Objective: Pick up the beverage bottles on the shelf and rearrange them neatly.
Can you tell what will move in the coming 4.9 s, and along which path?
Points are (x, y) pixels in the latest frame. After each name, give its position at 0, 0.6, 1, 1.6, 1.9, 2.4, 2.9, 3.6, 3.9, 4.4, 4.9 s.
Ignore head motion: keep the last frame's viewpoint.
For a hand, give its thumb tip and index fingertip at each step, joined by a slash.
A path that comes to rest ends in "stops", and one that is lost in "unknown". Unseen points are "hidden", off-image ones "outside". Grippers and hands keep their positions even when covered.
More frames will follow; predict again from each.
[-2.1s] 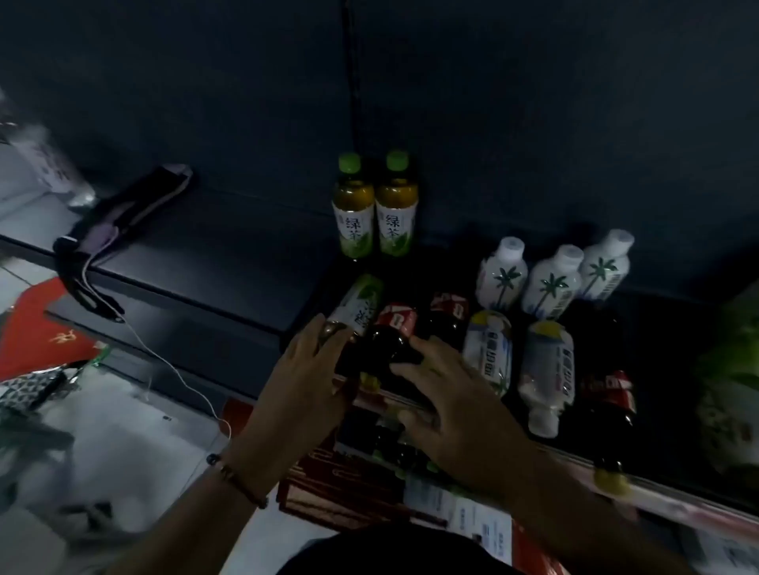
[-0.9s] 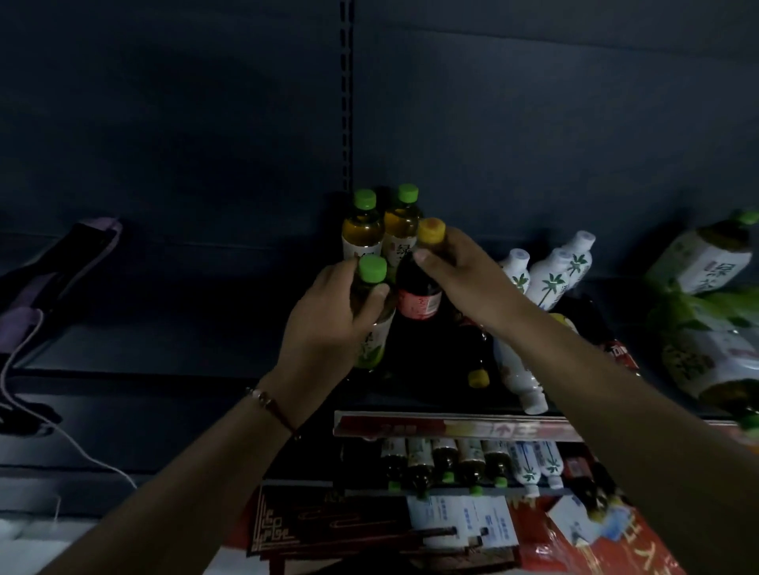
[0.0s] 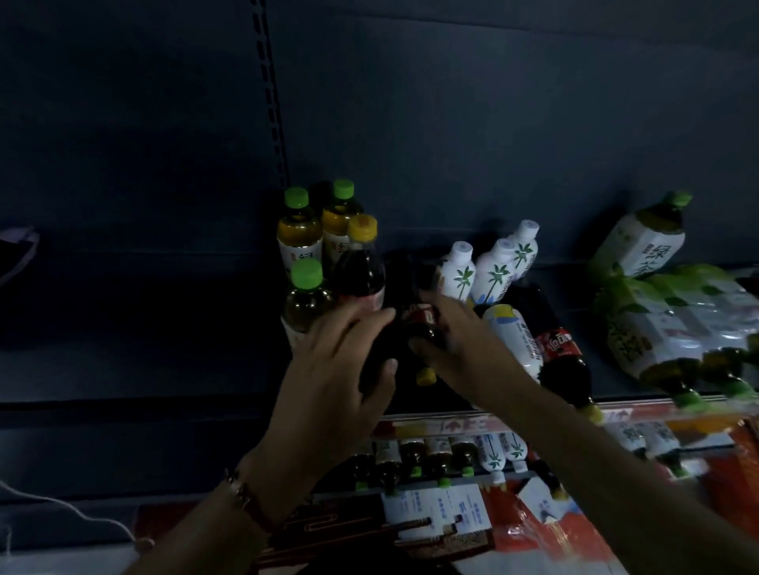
small yellow-capped cola bottle: (421, 332) (416, 330) (418, 326) (460, 300) (455, 299) (453, 292) stops
white coconut drink bottle: (471, 361) (482, 355) (492, 356) (481, 351) stops
white coconut drink bottle: (515, 338) (515, 338) (515, 338) hidden hidden hidden (516, 337) (589, 365) (565, 344) (557, 343) (557, 343)
small yellow-capped cola bottle: (559, 353) (559, 353) (559, 353) (559, 353) (559, 353) (559, 353) (607, 341) (583, 274) (582, 275) (599, 277) (594, 276)
left hand: (393, 358)/(387, 306) (435, 376)/(427, 327) (426, 345)/(414, 305) (501, 252)/(471, 225) (488, 269)/(473, 213) (601, 355)/(608, 306) (534, 409)/(539, 353) (598, 359)/(576, 320) (583, 365)/(569, 307) (614, 371)/(616, 322) (736, 394)/(687, 336)
right hand: (411, 338)/(415, 293) (492, 399)/(483, 345) (500, 333)/(491, 309) (479, 358)/(480, 299) (477, 356)/(485, 294) (551, 414)/(562, 340) (615, 394)/(612, 335) (601, 241)/(586, 242) (599, 252)/(583, 239) (634, 262)/(616, 234) (735, 419)/(729, 346)

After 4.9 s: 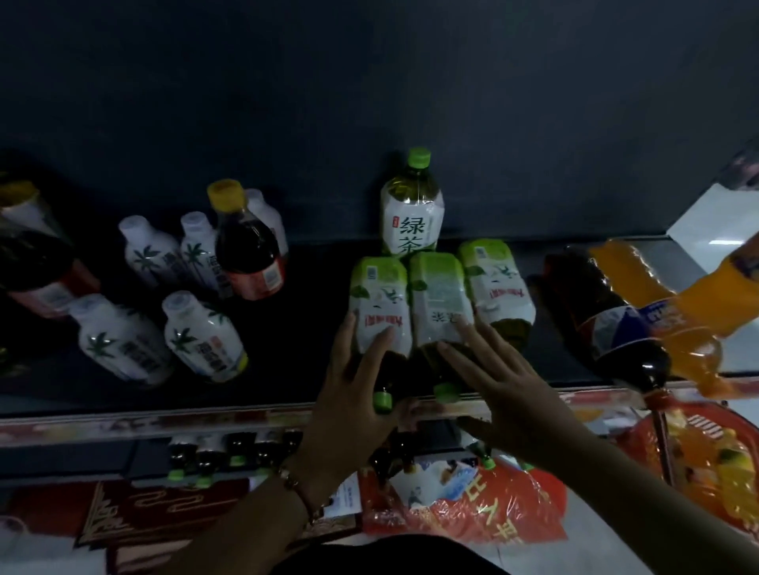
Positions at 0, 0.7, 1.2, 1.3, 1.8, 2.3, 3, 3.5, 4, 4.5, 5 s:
large green tea bottle: (381, 318) (371, 300) (373, 291) (368, 287) (359, 293) stops
large green tea bottle: (441, 311) (424, 304) (437, 316) (431, 316) (430, 312) (421, 309) stops
large green tea bottle: (497, 290) (497, 290) (497, 290) (497, 290) (497, 290) (504, 290) (558, 301) (568, 308) (592, 321) (588, 309) (588, 309)
large red-capped cola bottle: (607, 326) (607, 326) (607, 326) (607, 326) (607, 326) (600, 320) (609, 331) (629, 293) (565, 239) (559, 236) (559, 236)
large orange soda bottle: (656, 311) (656, 311) (656, 311) (656, 311) (656, 311) (656, 311) (656, 311) (656, 311) (656, 311) (638, 303) (669, 309)
left hand: (419, 397)/(387, 326) (383, 253)/(364, 208) (385, 255)/(360, 200) (397, 275)/(355, 206) (399, 285)/(389, 230) (559, 397)/(563, 318) (576, 317)/(603, 275) (618, 299)/(611, 234) (637, 289)/(629, 194) (630, 263)/(667, 163) (597, 260)/(646, 180)
right hand: (468, 422)/(445, 338) (432, 396)/(396, 355) (436, 281)/(429, 271) (431, 273)/(424, 276) (444, 279)/(438, 252) (608, 388)/(631, 329) (678, 396)/(677, 316) (747, 285)/(719, 239) (640, 181)/(623, 188) (669, 389)/(684, 317) outside/(749, 277)

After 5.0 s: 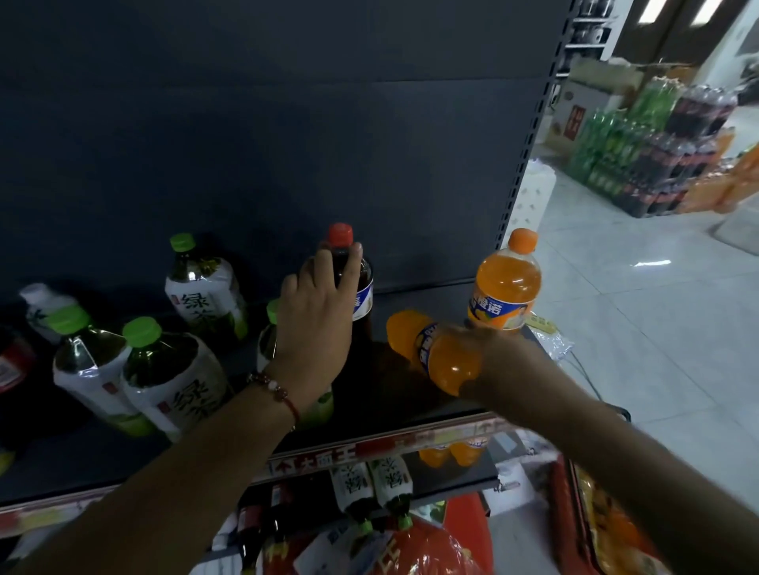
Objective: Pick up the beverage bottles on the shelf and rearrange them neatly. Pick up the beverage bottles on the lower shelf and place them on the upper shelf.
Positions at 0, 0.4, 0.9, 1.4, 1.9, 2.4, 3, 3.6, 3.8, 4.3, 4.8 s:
large orange soda bottle: (434, 349) (410, 308) (398, 306) (400, 312) hidden hidden hidden hidden hidden hidden hidden
large green tea bottle: (353, 488) (353, 488) (353, 488) (353, 488) (351, 485) (346, 495) (359, 458) stops
large green tea bottle: (391, 483) (391, 483) (391, 483) (391, 483) (385, 475) (396, 482) (387, 446) stops
small yellow-capped cola bottle: (249, 529) (249, 529) (249, 529) (249, 529) (249, 529) (249, 529) (249, 529) (249, 529) (249, 528) (226, 540) (249, 468)
small yellow-capped cola bottle: (280, 508) (280, 508) (280, 508) (280, 508) (280, 508) (280, 508) (280, 508) (280, 508) (277, 510) (267, 512) (265, 489)
left hand: (335, 316)/(346, 246) (332, 315)/(343, 247) (363, 315)/(350, 260) (344, 553)/(347, 558) (369, 501)/(376, 519) (343, 496)/(330, 513) (367, 458)/(344, 435) (271, 560)/(243, 523) (262, 559)/(249, 520) (236, 553)/(234, 519) (251, 450)/(247, 444)
right hand: (462, 385)/(440, 319) (419, 256)/(412, 227) (403, 282)/(417, 221) (395, 559)/(395, 515) (390, 512)/(391, 480) (410, 490)/(405, 472) (378, 432)/(378, 408) (305, 543)/(284, 525) (284, 535)/(261, 524) (254, 516)/(259, 497) (249, 480)/(259, 467)

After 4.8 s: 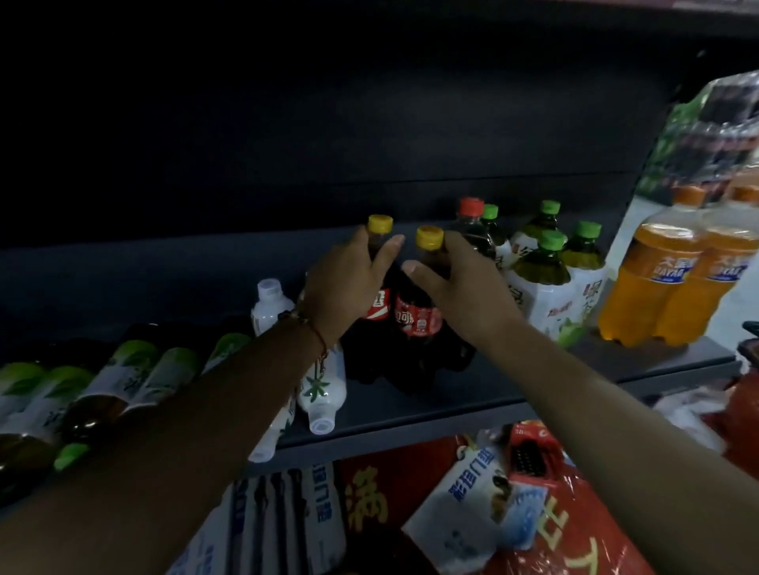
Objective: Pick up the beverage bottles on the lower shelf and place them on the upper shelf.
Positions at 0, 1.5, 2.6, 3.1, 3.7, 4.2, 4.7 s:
white coconut drink bottle: (273, 427) (266, 388) (182, 383) stops
white coconut drink bottle: (321, 389) (323, 370) (304, 359) stops
small green tea bottle: (225, 353) (225, 353) (237, 376) (221, 332) (223, 333) (228, 324) (228, 324)
small green tea bottle: (160, 382) (160, 382) (125, 407) outside outside outside outside
small green tea bottle: (109, 389) (109, 389) (109, 389) (109, 389) (116, 387) (121, 386) (91, 389)
small green tea bottle: (42, 415) (42, 415) (42, 415) (42, 415) (42, 415) (29, 422) outside
left hand: (396, 237)/(374, 254) (280, 373)/(269, 354) (161, 460)/(145, 401) (73, 406)/(72, 363) (130, 308)/(125, 277) (40, 494)/(15, 416) outside
right hand: (408, 264)/(419, 251) (301, 356)/(309, 337) (224, 468)/(194, 430) (158, 282)/(183, 270) (165, 287)/(175, 258) (122, 472)/(38, 426) (12, 428)/outside

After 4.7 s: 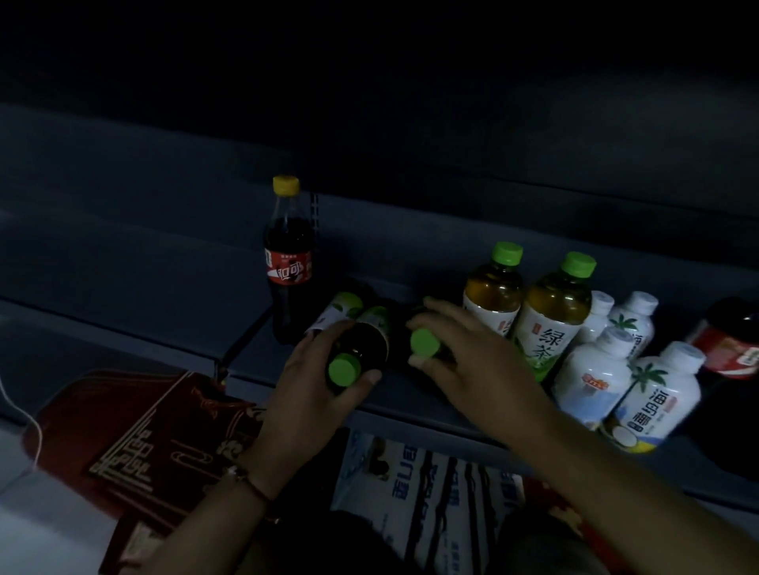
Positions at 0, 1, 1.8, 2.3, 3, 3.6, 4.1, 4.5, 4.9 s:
small green tea bottle: (429, 341) (430, 331) (425, 341) (434, 318) stops
small green tea bottle: (361, 346) (385, 302) (380, 308) (383, 307) (346, 326) hidden hidden outside outside
small green tea bottle: (333, 317) hidden (319, 334) (327, 301) (249, 348) hidden hidden outside outside
left hand: (379, 376)/(357, 321) (395, 291)/(374, 245) (305, 369)/(287, 333) (342, 251)/(320, 211) (245, 297)/(239, 308) unknown
right hand: (413, 359)/(408, 320) (413, 266)/(412, 220) (389, 262)/(383, 221) (374, 259)/(407, 257) (368, 203)/(356, 225) unknown

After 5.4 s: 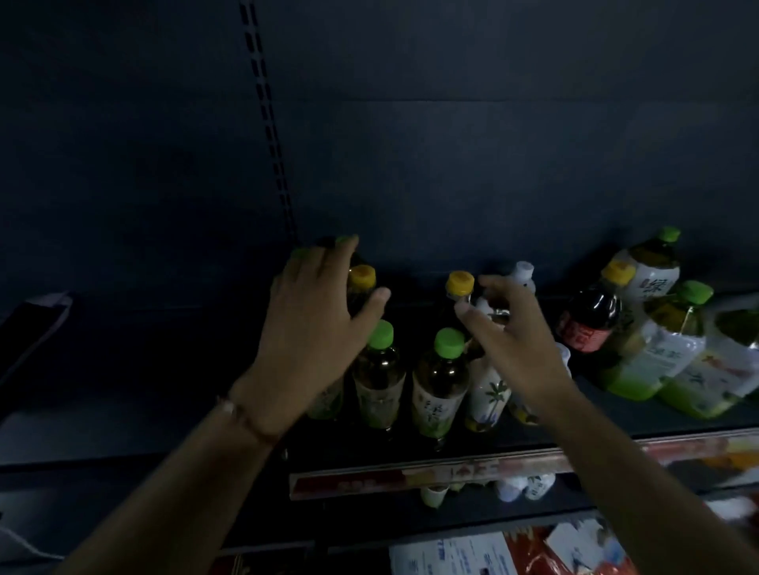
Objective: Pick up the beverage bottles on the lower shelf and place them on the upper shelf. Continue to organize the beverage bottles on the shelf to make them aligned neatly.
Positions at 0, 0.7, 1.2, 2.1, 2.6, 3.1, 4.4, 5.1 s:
small yellow-capped cola bottle: (362, 292) (338, 250) (284, 313) (369, 515) (375, 459) (359, 475) (359, 475) hidden
small yellow-capped cola bottle: (460, 303) (484, 254) (566, 328) (426, 511) (401, 464) (397, 460) (397, 460) hidden
small green tea bottle: (456, 457) (456, 457) (456, 457) (456, 457) (456, 457) (456, 457) outside hidden
small green tea bottle: (435, 486) (435, 486) (435, 486) (435, 486) (435, 486) (435, 486) outside (344, 400)
left hand: (386, 289)/(355, 233) (319, 170)/(319, 198) (160, 201)/(210, 241) (381, 528)/(376, 526) (398, 490)/(382, 472) (406, 483)/(388, 455) outside (312, 334)/(319, 329)
right hand: (458, 301)/(472, 278) (500, 190)/(499, 196) (639, 219)/(636, 245) (413, 490)/(412, 479) (395, 448)/(396, 439) (441, 460)/(443, 436) outside unknown

